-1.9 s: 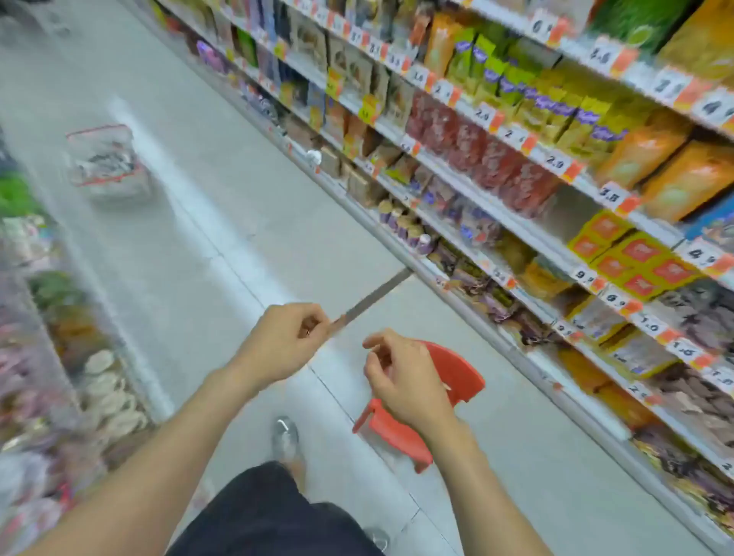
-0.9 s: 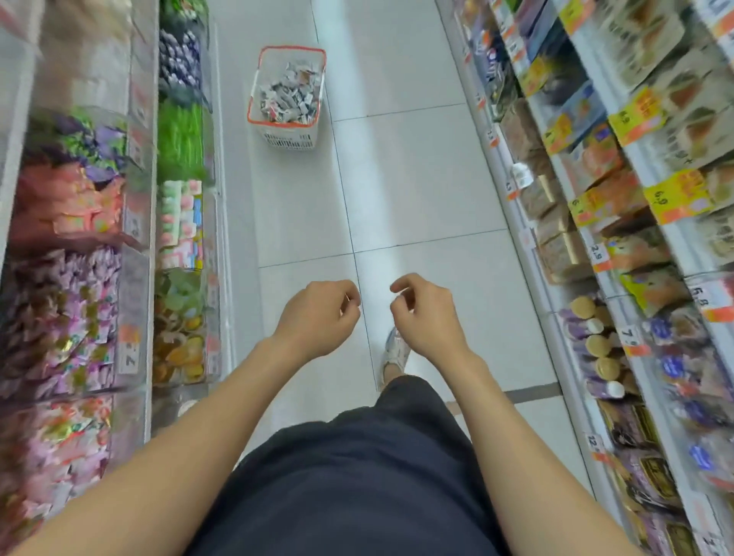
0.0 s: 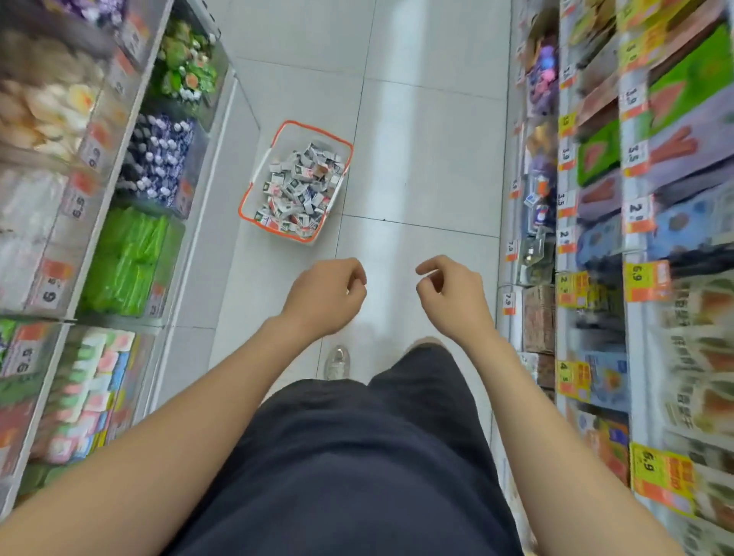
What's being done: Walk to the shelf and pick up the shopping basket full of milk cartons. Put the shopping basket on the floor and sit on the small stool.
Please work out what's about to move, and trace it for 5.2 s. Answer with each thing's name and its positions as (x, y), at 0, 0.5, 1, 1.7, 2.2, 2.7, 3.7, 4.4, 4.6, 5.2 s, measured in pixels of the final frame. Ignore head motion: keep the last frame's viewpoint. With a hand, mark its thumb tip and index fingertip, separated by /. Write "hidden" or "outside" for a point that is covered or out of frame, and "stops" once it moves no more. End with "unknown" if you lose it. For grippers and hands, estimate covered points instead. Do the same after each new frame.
white shopping basket with orange handles: (297, 183) (297, 183) (297, 183) (297, 183) (290, 188) (294, 190) (294, 173) (292, 231) (266, 297) outside
left hand: (354, 286)/(362, 288) (410, 85)/(414, 91) (316, 48)/(323, 50) (328, 144)/(325, 148) (316, 161)/(313, 162) (300, 223)/(288, 240) (292, 177)/(294, 168) (287, 253)/(283, 235) (260, 337)/(251, 313) outside
right hand: (430, 283)/(418, 275) (451, 63)/(440, 70) (347, 8)/(342, 20) (331, 124)/(335, 124) (310, 135)/(310, 136) (289, 188)/(284, 191) (290, 136)/(291, 140) (242, 174)/(248, 188) (201, 253)/(212, 266) outside

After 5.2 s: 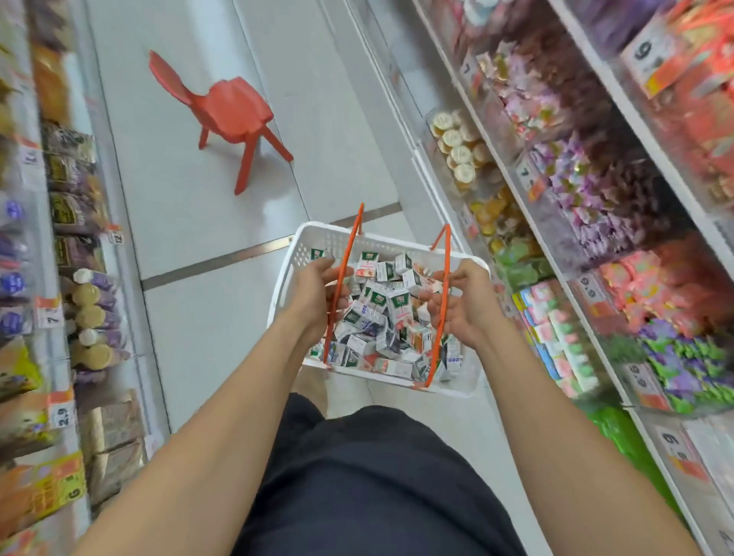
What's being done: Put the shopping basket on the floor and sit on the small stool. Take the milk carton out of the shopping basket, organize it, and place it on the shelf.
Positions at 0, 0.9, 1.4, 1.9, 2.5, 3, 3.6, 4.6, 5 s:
white shopping basket with orange handles: (380, 310) (301, 74) (326, 66) (327, 94) (325, 110) stops
left hand: (333, 264)/(356, 276) outside outside (312, 32)/(322, 35) (308, 35)/(319, 31) outside outside (321, 58)/(322, 61) (316, 67)/(323, 71)
right hand: (447, 279)/(434, 278) (332, 15)/(329, 23) (344, 16)/(341, 19) (333, 65)/(339, 63) (339, 68)/(346, 82) outside outside (334, 70)/(331, 70) (334, 77)/(332, 75)

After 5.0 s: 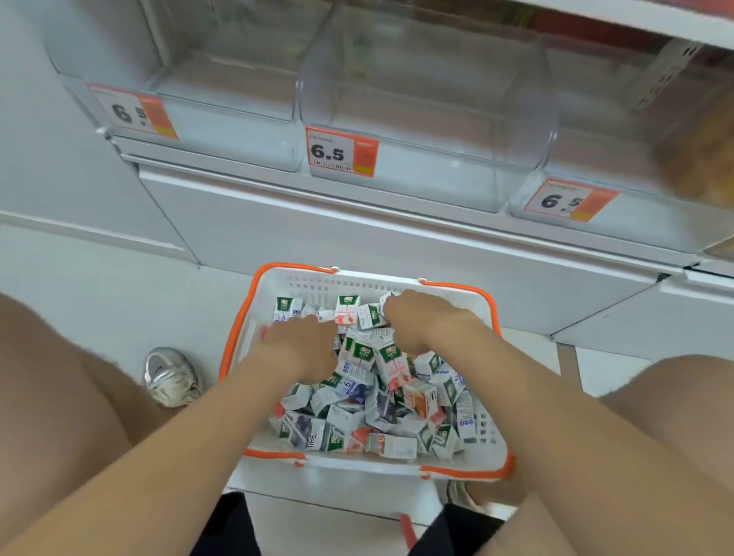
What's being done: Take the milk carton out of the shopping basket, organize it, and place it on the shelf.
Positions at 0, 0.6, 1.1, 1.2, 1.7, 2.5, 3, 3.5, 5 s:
pink peach milk carton: (392, 365) (393, 363) (401, 300) (402, 265) (378, 176) (135, 38) (89, 80) (80, 73) (80, 73)
purple blueberry milk carton: hidden hidden (350, 372) (356, 330) (319, 227) (147, 221) (138, 209) (237, 154) (564, 165)
left hand: (331, 349)/(330, 334) (320, 337)/(331, 346) (340, 350)/(344, 346) (344, 310)/(349, 308) (315, 187)/(306, 182) (187, 207)/(173, 188) (177, 191)/(168, 178) (250, 103)/(222, 132) (454, 160)/(457, 157)
right hand: (418, 325)/(405, 328) (397, 349)/(382, 335) (415, 283)/(404, 286) (422, 253)/(414, 262) (392, 140)/(378, 134) (142, 43)/(142, 24) (103, 68)/(118, 88) (269, 72)/(244, 59) (590, 166)/(545, 164)

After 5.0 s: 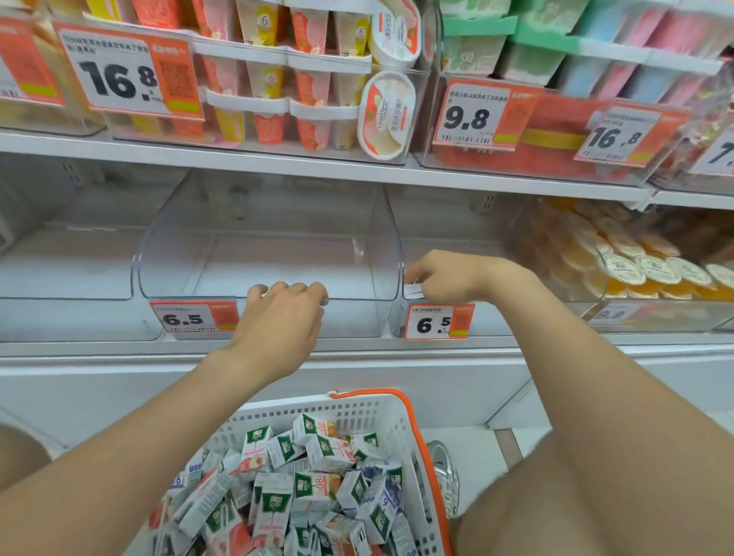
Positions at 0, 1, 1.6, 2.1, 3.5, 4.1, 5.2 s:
purple blueberry milk carton: (415, 293) (429, 318) stops
clear plastic shelf bin: (69, 252) (69, 252) (69, 252) (25, 261) (8, 279) (7, 274) (24, 262)
clear plastic shelf bin: (275, 258) (272, 267) (274, 262) (276, 272) (285, 274) stops
left hand: (316, 304)/(321, 298) (320, 319)/(322, 322) (112, 293)/(108, 250) (78, 316)/(108, 307) (39, 339)/(106, 330) (92, 332)/(115, 330) outside
right hand: (438, 289)/(406, 287) (452, 340)/(426, 314) (243, 315)/(237, 286) (194, 327)/(176, 303) (232, 329)/(206, 315) (233, 337)/(209, 318) (76, 339)/(33, 310)

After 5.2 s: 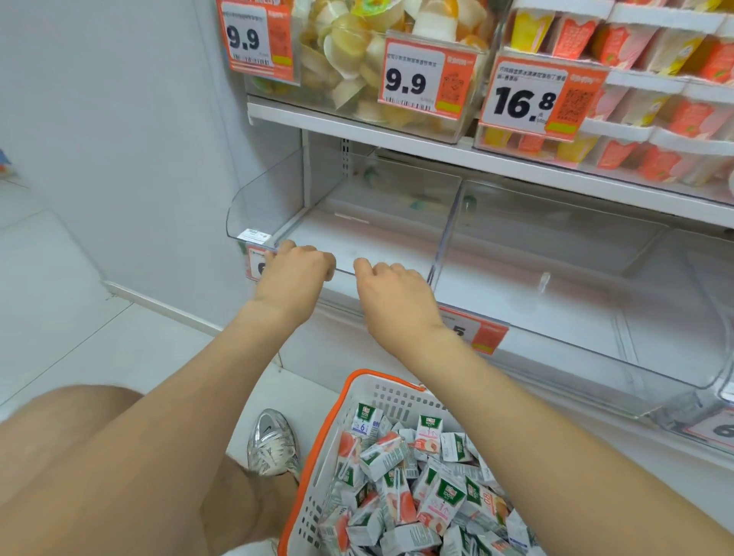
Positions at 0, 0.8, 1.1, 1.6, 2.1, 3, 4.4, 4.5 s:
pink peach milk carton: (442, 502) (442, 502) (442, 502) (442, 502) (442, 502) (442, 502) (447, 446) (452, 436)
clear plastic shelf bin: (573, 298) (573, 298) (573, 298) (573, 298) (572, 294) (560, 293) (551, 281) (551, 281)
left hand: (287, 280)/(323, 270) (290, 291)/(326, 280) (287, 291)/(329, 281) (293, 290)/(333, 279) (397, 293)/(421, 277) (407, 328)/(421, 305) (424, 411)/(425, 395) (427, 395)/(423, 378)
right hand: (385, 300)/(366, 269) (383, 305)/(376, 291) (390, 308)/(381, 290) (399, 307)/(385, 283) (513, 357)/(504, 323) (533, 367)/(528, 337) (442, 419)/(433, 389) (445, 405)/(433, 380)

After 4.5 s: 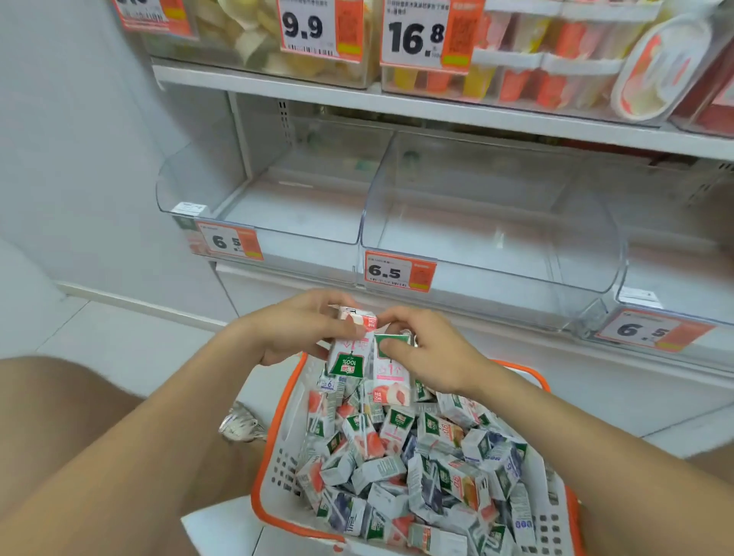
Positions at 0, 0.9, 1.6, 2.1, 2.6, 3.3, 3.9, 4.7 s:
pink peach milk carton: (351, 344) (226, 165) (220, 211) (209, 211) (219, 220) stops
pink peach milk carton: (391, 369) (277, 202) (241, 219) (230, 219) (245, 225) stops
left hand: (363, 335)/(362, 322) (215, 171)/(214, 159) (186, 214)/(225, 196) (174, 219)/(193, 196) (187, 216)/(200, 186) (356, 347)/(352, 332) (378, 282)/(362, 238) (424, 522)/(422, 461)
right hand: (380, 342)/(371, 323) (276, 186)/(282, 160) (235, 213)/(232, 212) (217, 213)/(229, 227) (249, 186)/(250, 200) (449, 397)/(449, 403) (430, 382)/(418, 380) (463, 469)/(486, 471)

